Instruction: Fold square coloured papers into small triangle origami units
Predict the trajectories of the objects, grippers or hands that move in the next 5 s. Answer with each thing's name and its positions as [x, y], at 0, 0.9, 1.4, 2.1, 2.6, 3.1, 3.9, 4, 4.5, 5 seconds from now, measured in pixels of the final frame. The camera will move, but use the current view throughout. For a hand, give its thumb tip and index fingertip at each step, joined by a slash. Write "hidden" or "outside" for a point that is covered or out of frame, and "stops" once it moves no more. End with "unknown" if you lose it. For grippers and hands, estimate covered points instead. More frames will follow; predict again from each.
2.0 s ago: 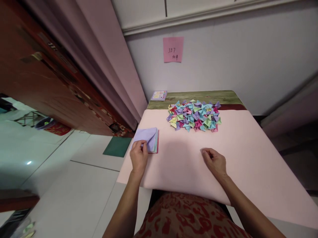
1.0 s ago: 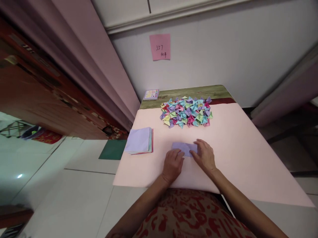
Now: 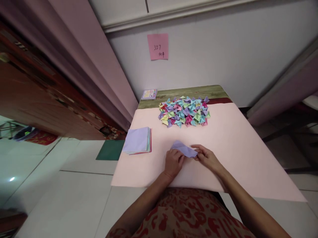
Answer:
lavender square origami paper: [185, 149] [182, 148] [181, 141] [185, 148] [189, 152] [185, 145] [193, 152] [192, 153] [182, 145] [185, 152]
left hand: [184, 156]/[185, 157] [168, 142]/[170, 144] [185, 147]/[183, 146] [184, 148]/[180, 140] [185, 149]/[184, 150] [182, 145]/[180, 148] [185, 147]/[187, 151] [186, 147]/[187, 152] [177, 145]/[173, 143] [179, 154]/[177, 146]
right hand: [195, 154]/[191, 147] [190, 150]/[192, 152] [190, 148]/[189, 149] [192, 146]/[192, 138] [194, 143]/[192, 142] [191, 146]/[190, 140] [191, 152]/[188, 145] [192, 153]/[188, 145] [190, 146]/[190, 142] [189, 150]/[189, 143]

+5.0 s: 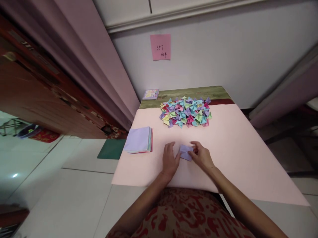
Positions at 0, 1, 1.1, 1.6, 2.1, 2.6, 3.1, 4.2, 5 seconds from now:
lavender square origami paper: [186, 152] [187, 153] [186, 153] [186, 153] [187, 153] [187, 153] [186, 151] [182, 152] [183, 162]
left hand: [180, 154]/[178, 146] [182, 158]/[185, 157] [184, 159]/[186, 158] [183, 156]/[182, 151] [187, 160]/[186, 159] [185, 157]/[183, 152] [180, 151]/[182, 152] [180, 154]/[178, 154] [179, 162]/[180, 158]
right hand: [190, 151]/[190, 143] [195, 155]/[190, 155] [194, 155]/[190, 156] [192, 157]/[190, 153] [191, 150]/[192, 148] [190, 156]/[193, 154] [193, 150]/[189, 149] [184, 153]/[185, 149] [184, 161]/[185, 158]

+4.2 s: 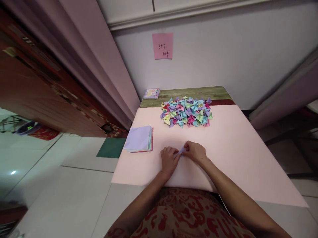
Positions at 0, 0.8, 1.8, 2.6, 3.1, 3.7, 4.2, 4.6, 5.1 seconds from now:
lavender square origami paper: [182, 151] [183, 162] [187, 151] [200, 148] [201, 146] [200, 150] [200, 152] [199, 151] [202, 153]
left hand: [180, 154]/[178, 153] [179, 161]/[180, 158] [188, 150]/[185, 152] [201, 152]/[197, 148] [198, 150]/[199, 149] [202, 151]/[202, 152] [200, 152]/[198, 155] [200, 151]/[198, 154] [199, 151]/[195, 155]
right hand: [184, 153]/[185, 149] [184, 161]/[185, 158] [189, 151]/[188, 148] [202, 147]/[202, 148] unknown

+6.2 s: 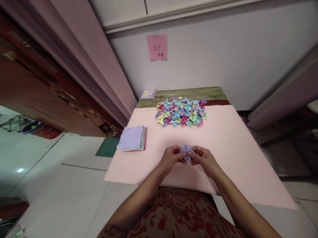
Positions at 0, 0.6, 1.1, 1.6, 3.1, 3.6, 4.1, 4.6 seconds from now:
lavender square origami paper: [186, 153] [185, 147] [182, 149] [175, 155] [171, 161] [172, 149] [174, 150] [173, 153]
left hand: [188, 153]/[184, 154] [185, 150]/[185, 150] [181, 151]/[183, 150] [175, 152]/[174, 154] [172, 168]/[174, 162] [176, 154]/[176, 150] [173, 152]/[173, 152] [172, 153]/[173, 151]
right hand: [189, 153]/[189, 154] [189, 150]/[188, 150] [185, 151]/[184, 148] [176, 154]/[177, 155] [173, 163]/[175, 165] [175, 149]/[176, 150] [177, 150]/[177, 150] [176, 152]/[176, 150]

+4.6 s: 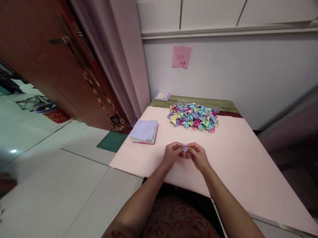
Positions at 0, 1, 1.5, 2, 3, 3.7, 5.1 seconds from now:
lavender square origami paper: [185, 149] [183, 151] [184, 151] [186, 150] [186, 151] [186, 152] [179, 125]
left hand: [185, 148]/[185, 147] [183, 148]/[183, 151] [179, 143]/[182, 146] [181, 147]/[182, 144] [181, 151]/[185, 151] [182, 150]/[185, 150] [177, 128]/[180, 125]

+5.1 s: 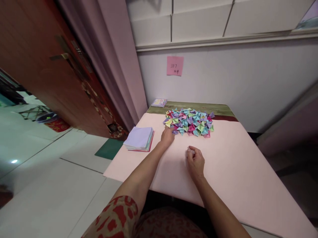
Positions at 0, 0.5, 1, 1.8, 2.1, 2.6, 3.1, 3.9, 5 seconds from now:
lavender square origami paper: [138, 137] [138, 137] [138, 137] [141, 134] [141, 134] [140, 135] [174, 151] stops
left hand: [173, 135]/[176, 131] [151, 140]/[152, 136] [146, 148]/[143, 143] [140, 139]/[142, 138] [142, 140]/[143, 138] [137, 138]/[138, 142] [173, 159]/[176, 158] [139, 140]/[145, 136] [166, 157]/[163, 145]
right hand: [190, 151]/[189, 148] [189, 151]/[189, 149] [188, 153]/[187, 151] stops

